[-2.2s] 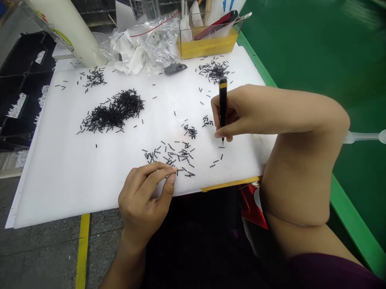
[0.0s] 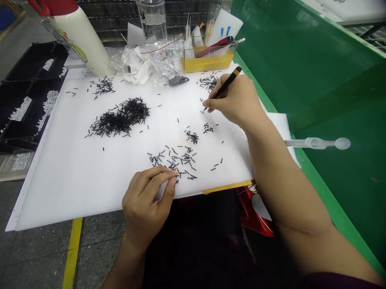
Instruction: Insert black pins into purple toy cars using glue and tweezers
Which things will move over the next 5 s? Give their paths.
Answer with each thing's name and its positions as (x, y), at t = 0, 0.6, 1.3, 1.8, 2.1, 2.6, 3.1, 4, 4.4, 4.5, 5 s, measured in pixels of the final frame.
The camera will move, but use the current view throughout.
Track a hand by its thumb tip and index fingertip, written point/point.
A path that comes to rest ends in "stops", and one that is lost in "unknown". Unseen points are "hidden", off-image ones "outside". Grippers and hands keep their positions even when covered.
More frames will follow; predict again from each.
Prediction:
black tweezers with yellow band: (223, 88) (231, 81) (244, 69) (219, 94) (207, 123) (205, 122) (193, 130) (195, 133) (194, 136) (196, 132) (249, 68)
left hand: (171, 176)/(177, 174) (171, 176)/(178, 174) (172, 175)/(176, 173) (170, 173)/(173, 170) (166, 175)/(174, 170) (175, 172)/(181, 161) (168, 168)/(172, 159) (169, 168)/(174, 160) stops
right hand: (207, 107)/(213, 100) (214, 98)/(220, 93) (215, 86)/(230, 79) (194, 124)/(208, 105) (193, 149)/(199, 138) (183, 157)/(198, 137) (184, 154)/(189, 146) (186, 158)/(192, 151) (186, 160)/(190, 153) (187, 158)/(192, 151) (213, 89)/(227, 81)

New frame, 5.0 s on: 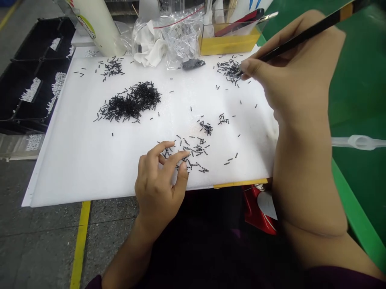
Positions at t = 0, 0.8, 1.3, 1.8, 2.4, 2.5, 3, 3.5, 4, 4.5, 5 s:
black tweezers with yellow band: (296, 40) (219, 110) (219, 110) (215, 113) (212, 123) (213, 119) (211, 128) (210, 134) (212, 128) (224, 102) (247, 78)
left hand: (182, 161)/(188, 153) (185, 164)/(196, 153) (185, 166)/(198, 156) (177, 163)/(190, 154) (179, 168)/(189, 170) (187, 172)/(196, 170) (181, 169)/(190, 169) (166, 169)/(179, 174) (178, 165)/(183, 163) (186, 158)/(189, 159) (168, 131)/(168, 138)
right hand: (239, 71)/(262, 58) (200, 140)/(208, 129) (200, 142)/(207, 129) (198, 144)/(205, 134) (197, 152)/(205, 135) (196, 151)/(205, 127) (197, 157)/(205, 138) (198, 161)/(207, 145) (197, 155)/(207, 140) (196, 140)/(208, 116) (199, 118)/(219, 88)

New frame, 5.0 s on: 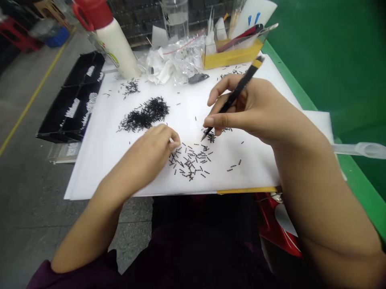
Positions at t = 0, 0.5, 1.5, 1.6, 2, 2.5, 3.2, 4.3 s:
black tweezers with yellow band: (233, 97) (246, 85) (234, 89) (234, 89) (232, 89) stops
left hand: (174, 139)/(174, 146) (117, 79)/(121, 78) (153, 164)/(171, 160) (151, 165)/(169, 163) (152, 167)/(173, 160) (168, 163)/(175, 161) (167, 152)/(169, 153) (171, 160)/(173, 158)
right hand: (195, 130)/(213, 104) (203, 112)/(220, 91) (196, 114)/(214, 97) (197, 114)/(214, 97) (196, 117)/(213, 98) stops

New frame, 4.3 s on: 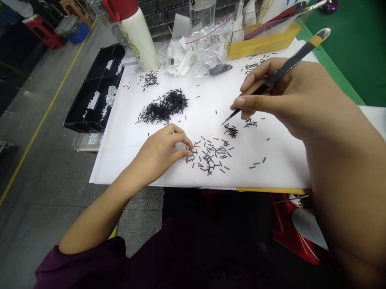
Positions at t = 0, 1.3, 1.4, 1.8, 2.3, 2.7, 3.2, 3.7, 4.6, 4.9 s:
black tweezers with yellow band: (274, 77) (292, 67) (297, 66) (290, 70) (278, 74) (260, 80) (231, 95) (237, 90) (228, 102) (231, 98)
left hand: (189, 154)/(192, 152) (151, 101)/(151, 93) (155, 108)/(155, 103) (161, 115)/(165, 114) (189, 118)/(194, 117) (188, 115)/(199, 115) (188, 121)/(200, 121) (197, 119)/(199, 122) (196, 121)/(202, 121) (197, 122)/(202, 121)
right hand: (225, 109)/(245, 90) (231, 106)/(249, 88) (232, 104)/(251, 86) (229, 105)/(250, 87) (226, 107)/(245, 89) (219, 109)/(234, 98) (206, 114)/(222, 106) (215, 108)/(226, 100) (200, 117)/(219, 116) (202, 115)/(222, 113)

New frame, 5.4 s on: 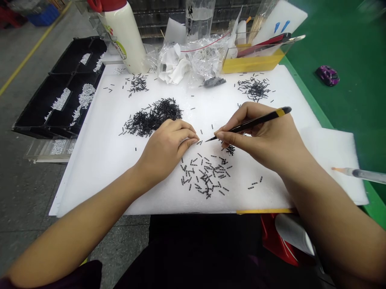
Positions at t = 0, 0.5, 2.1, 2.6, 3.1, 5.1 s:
black tweezers with yellow band: (247, 124) (238, 130) (274, 138) stops
purple toy car: (328, 75) (328, 75) (328, 75) outside hidden (249, 207)
left hand: (194, 138)/(198, 141) (188, 135)/(194, 135) (141, 94)/(140, 79) (149, 125)/(146, 102) outside/(314, 227) (266, 226)/(269, 214)
right hand: (207, 136)/(228, 132) (207, 139)/(218, 135) unknown

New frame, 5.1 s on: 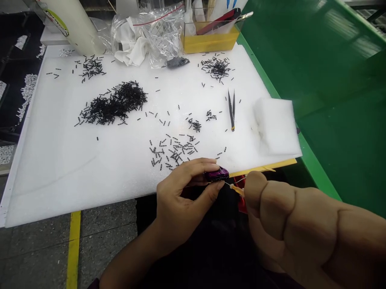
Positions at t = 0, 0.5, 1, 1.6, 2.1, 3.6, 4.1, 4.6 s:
black tweezers with yellow band: (232, 111) (232, 111) (232, 111) (279, 131) (243, 162) (269, 211) (250, 216) (244, 221)
purple toy car: (216, 174) (216, 174) (209, 178) (205, 183) (205, 184) (195, 163) (197, 165) (206, 166)
clear glue syringe: hidden (245, 192) hidden hidden (329, 129) stops
left hand: (221, 181)/(220, 168) (221, 181)/(220, 169) (213, 186)/(214, 172) (208, 193)/(208, 179) (209, 194)/(207, 180) (210, 173)/(194, 160) (210, 176)/(196, 158) (211, 175)/(204, 161)

